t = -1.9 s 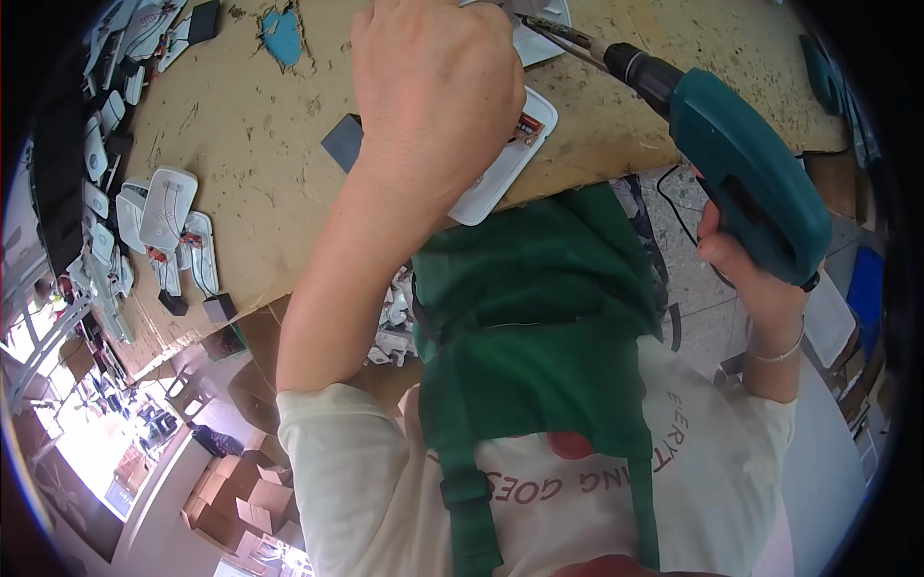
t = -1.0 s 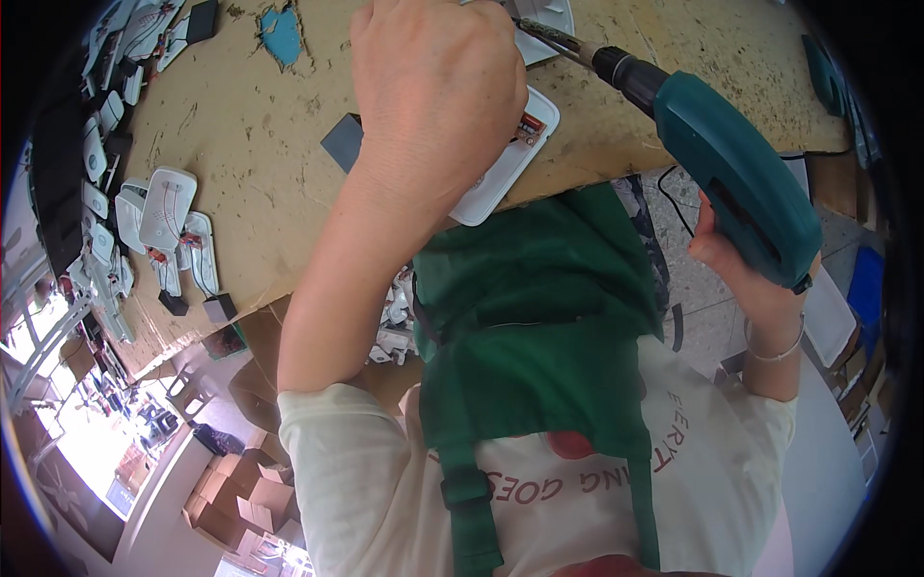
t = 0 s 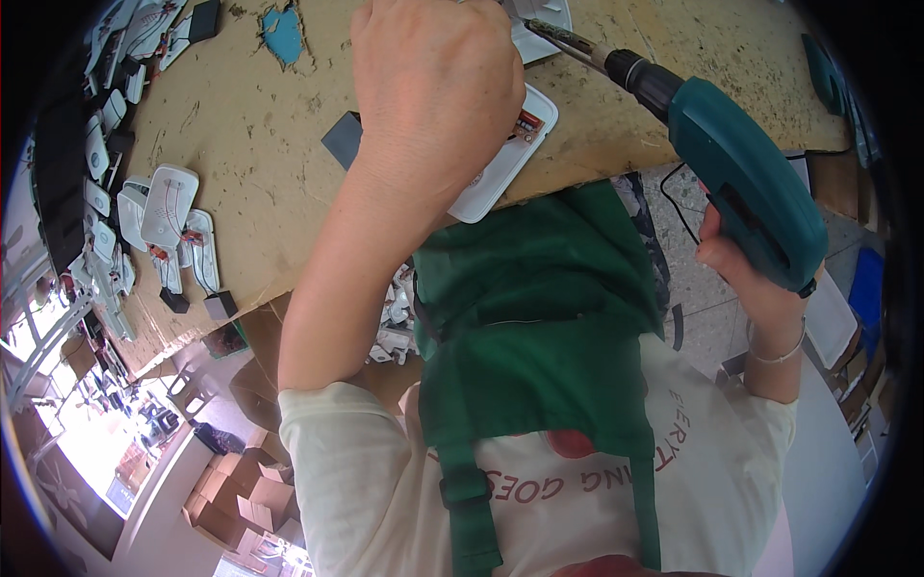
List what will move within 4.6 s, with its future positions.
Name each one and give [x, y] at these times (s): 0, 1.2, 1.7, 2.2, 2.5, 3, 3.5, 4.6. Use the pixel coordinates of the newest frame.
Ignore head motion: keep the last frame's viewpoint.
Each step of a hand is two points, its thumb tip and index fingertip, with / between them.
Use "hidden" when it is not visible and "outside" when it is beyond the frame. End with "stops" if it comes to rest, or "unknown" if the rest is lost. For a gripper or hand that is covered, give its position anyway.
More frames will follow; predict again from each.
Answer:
teal soldering gun: [732, 159] [738, 165] [766, 181] [798, 197] [817, 206] [814, 185] [809, 124] [819, 112]
white plastic housing shell: [536, 26] [532, 23] [520, 19] [486, 20] [367, 37] [119, 237] [139, 243] [139, 243]
white cover plate with circuit board and black box: [505, 153] [505, 153] [505, 153] [505, 153] [443, 164] [159, 283] hidden hidden
white cover plate with circuit board and black box: hidden hidden hidden hidden hidden hidden [202, 18] [283, 73]
left hand: [492, 32]/[484, 36] [485, 30]/[479, 31] [474, 23]/[471, 17] [458, 35]/[458, 24] [354, 73]/[340, 60] [127, 237]/[124, 229] [193, 17]/[177, 23] outside
right hand: [687, 253]/[713, 196] [687, 260]/[706, 222] [704, 281]/[721, 220] [739, 284]/[768, 169] [759, 297]/[783, 178] [770, 280]/[779, 158] [802, 219]/[760, 108] [822, 191]/[764, 96]

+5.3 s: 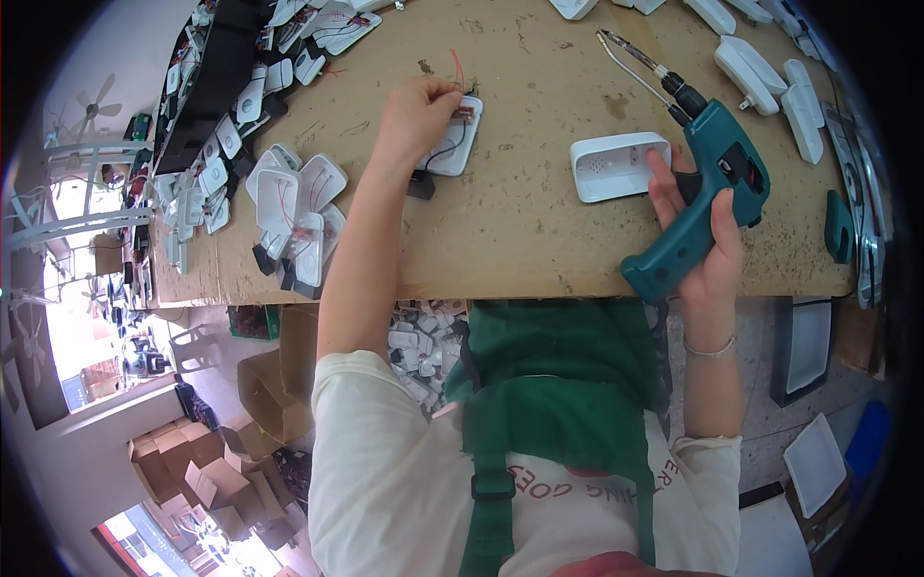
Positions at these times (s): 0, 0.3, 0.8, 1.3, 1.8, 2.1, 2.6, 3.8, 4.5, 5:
teal soldering gun: [725, 162] [745, 195] [725, 192] [720, 200] [732, 227] [725, 218] [787, 239] [751, 294] stops
white plastic housing shell: [619, 166] [647, 164] [619, 172] [610, 169] [612, 179] [612, 179] [612, 179] [634, 189] stops
white cover plate with circuit board and black box: [453, 137] [534, 218] [568, 273] [506, 246] [591, 284] [509, 244] [502, 247] [603, 259] stops
left hand: [458, 99]/[458, 98] [535, 204]/[545, 194] [577, 233]/[600, 223] [618, 225]/[627, 215] [619, 241]/[632, 233] [618, 244]/[632, 236] [617, 236]/[624, 228] [610, 179]/[606, 180] stops
right hand: [729, 194]/[694, 149] [746, 229]/[720, 176] [744, 217]/[691, 170] [735, 220]/[679, 167] [681, 252]/[685, 213] [662, 256]/[671, 219] [720, 266]/[759, 219] [703, 338]/[722, 308] stops

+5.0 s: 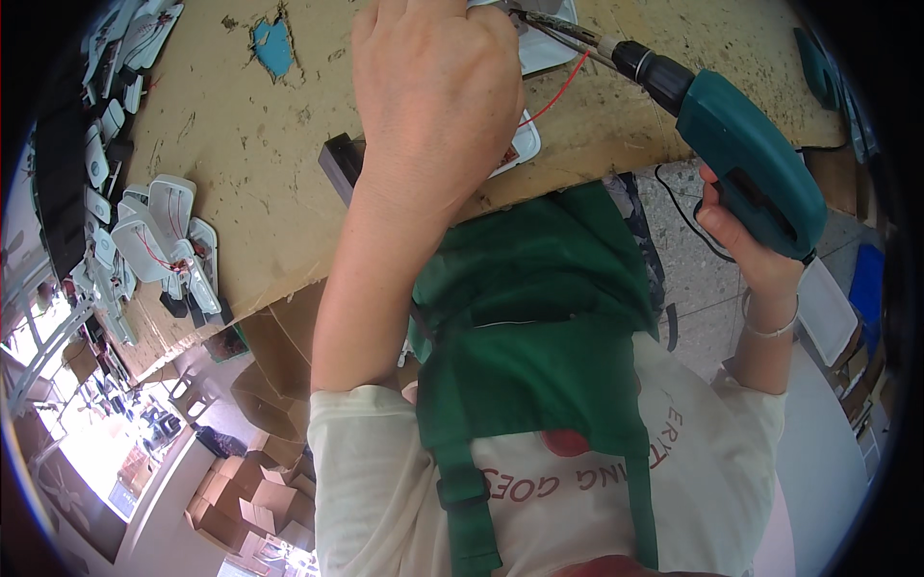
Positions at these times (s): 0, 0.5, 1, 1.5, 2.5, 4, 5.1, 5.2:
teal soldering gun: [742, 144] [733, 150] [741, 154] [736, 151] [734, 150] [806, 176] [742, 90] [781, 112]
white plastic housing shell: [536, 35] [538, 34] [534, 34] [534, 33] hidden [529, 30] [493, 22] [506, 19]
left hand: [493, 28]/[491, 34] [515, 18]/[513, 22] [489, 32]/[486, 34] [491, 35]/[486, 39] unknown
right hand: [695, 213]/[711, 166] [690, 219]/[709, 184] [689, 221]/[707, 189] [687, 216]/[707, 186] [685, 217]/[705, 188] [764, 260]/[747, 130] [766, 137]/[669, 46] [786, 183]/[722, 64]

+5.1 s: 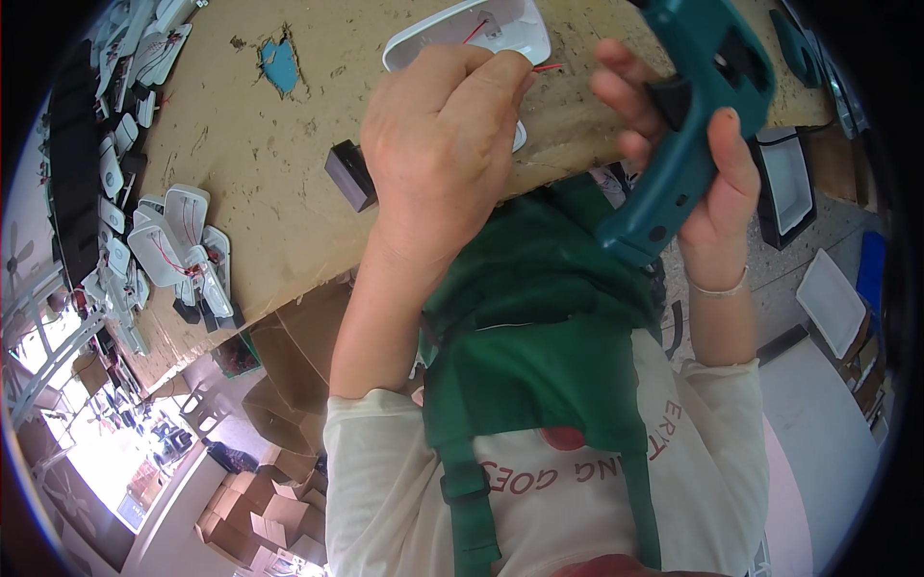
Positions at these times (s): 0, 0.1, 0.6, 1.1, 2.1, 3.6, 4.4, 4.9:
teal soldering gun: [710, 72] [750, 87] [752, 165] [726, 148] [715, 143] [705, 145] [700, 144] [708, 149]
white plastic housing shell: [474, 35] [484, 31] [496, 41] [505, 42] [510, 44] stops
left hand: [516, 100]/[520, 82] [502, 80]/[497, 64] [472, 59]/[471, 47] [474, 51]/[466, 53] [466, 42]/[466, 35] [464, 46]/[465, 47] [466, 48]/[463, 52] [466, 51]/[462, 54]
right hand: [737, 112]/[641, 41] [761, 153]/[693, 51] [703, 247]/[714, 167] [678, 227]/[693, 185] [669, 229]/[689, 184] [660, 233]/[679, 194] [654, 240]/[675, 195] [659, 242]/[678, 184]

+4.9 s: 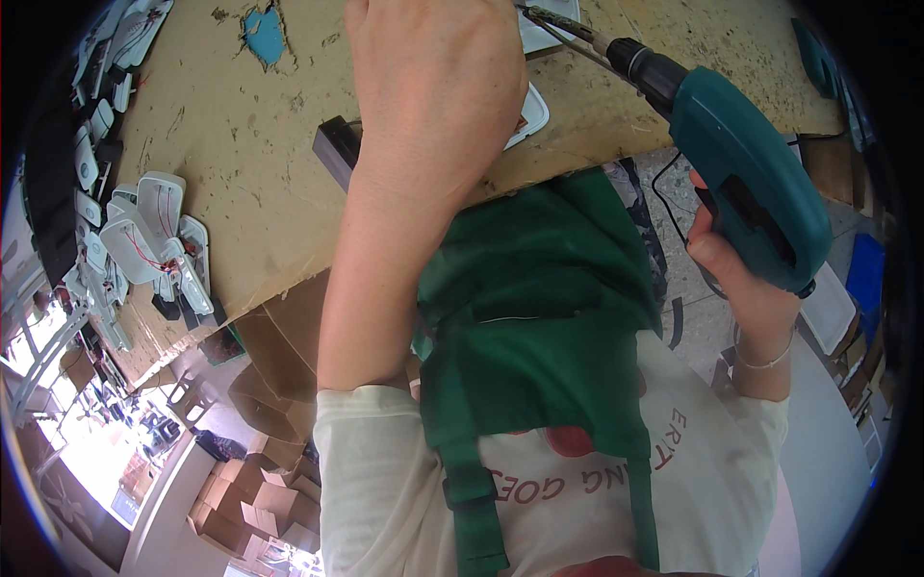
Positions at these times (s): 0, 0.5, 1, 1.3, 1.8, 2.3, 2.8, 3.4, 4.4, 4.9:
teal soldering gun: [739, 151] [742, 157] [769, 174] [795, 189] [796, 192] [820, 188] [813, 174] [823, 159] [795, 88] [789, 75]
white plastic housing shell: [543, 19] [543, 19] [537, 18] [531, 16] [533, 15] outside [193, 181] [195, 174] [146, 196] [146, 196]
white cover plate with circuit board and black box: [528, 117] [528, 117] [528, 117] [528, 117] [528, 117] [500, 88] [191, 312] hidden [200, 233] [200, 233]
white cover plate with circuit board and black box: hidden hidden hidden hidden hidden hidden hidden hidden [182, 36] [235, 16]
left hand: [490, 18]/[484, 22] [487, 15]/[481, 20] [484, 11]/[475, 13] [484, 10]/[476, 10] [485, 4]/[479, 1] [516, 93]/outside [220, 216]/[175, 196] [209, 217]/[164, 193] unknown
right hand: [682, 243]/[705, 184] [685, 241]/[708, 202] [702, 260]/[724, 196] [719, 270]/[756, 175] [723, 271]/[757, 177] [768, 264]/[783, 167] [767, 245]/[780, 151] [794, 236]/[769, 131] [808, 141]/[763, 66] [805, 133]/[752, 53]

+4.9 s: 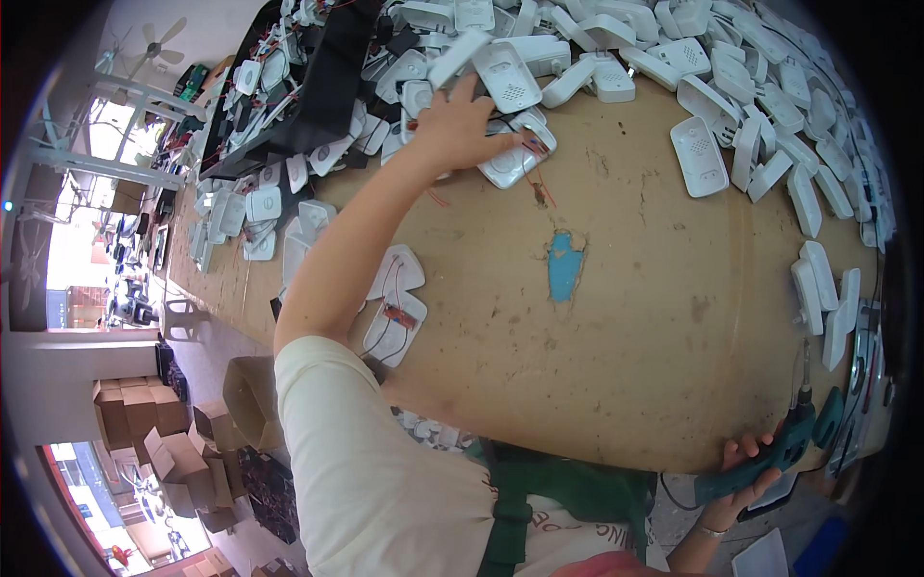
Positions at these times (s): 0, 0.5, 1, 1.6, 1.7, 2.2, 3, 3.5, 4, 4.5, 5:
teal soldering gun: [788, 440] [786, 440] [785, 445] [785, 437] [784, 437] [785, 442] [788, 443] [770, 436] [785, 409] [777, 421] [758, 424]
white cover plate with circuit board and black box: hidden hidden hidden [486, 88] [506, 106] [615, 298] [585, 314] [585, 314] [578, 344] [581, 388] [611, 442]
white plastic housing shell: hidden hidden hidden hidden hidden hidden [559, 121] [701, 389] [713, 380] [711, 384] [689, 383]
white cover plate with circuit board and black box: [517, 156] [576, 206] stops
left hand: [514, 144]/[482, 104] [431, 45]/[407, 42] [433, 63]/[406, 40] [491, 121]/[484, 119] [495, 138]/[492, 140] [556, 315]/[569, 301] [547, 105]/[553, 101] [680, 409]/[696, 378] [615, 330]/[617, 315] [614, 362]/[626, 350] [643, 416]/[661, 409]
right hand: [771, 479]/[779, 417] [770, 477]/[778, 418] [767, 483]/[775, 427] [762, 480]/[766, 431] [763, 478]/[763, 431] [766, 484]/[766, 431] [768, 483]/[773, 421] [757, 479]/[758, 398] [775, 440]/[768, 381] [762, 455]/[761, 387] [749, 449]/[747, 381]

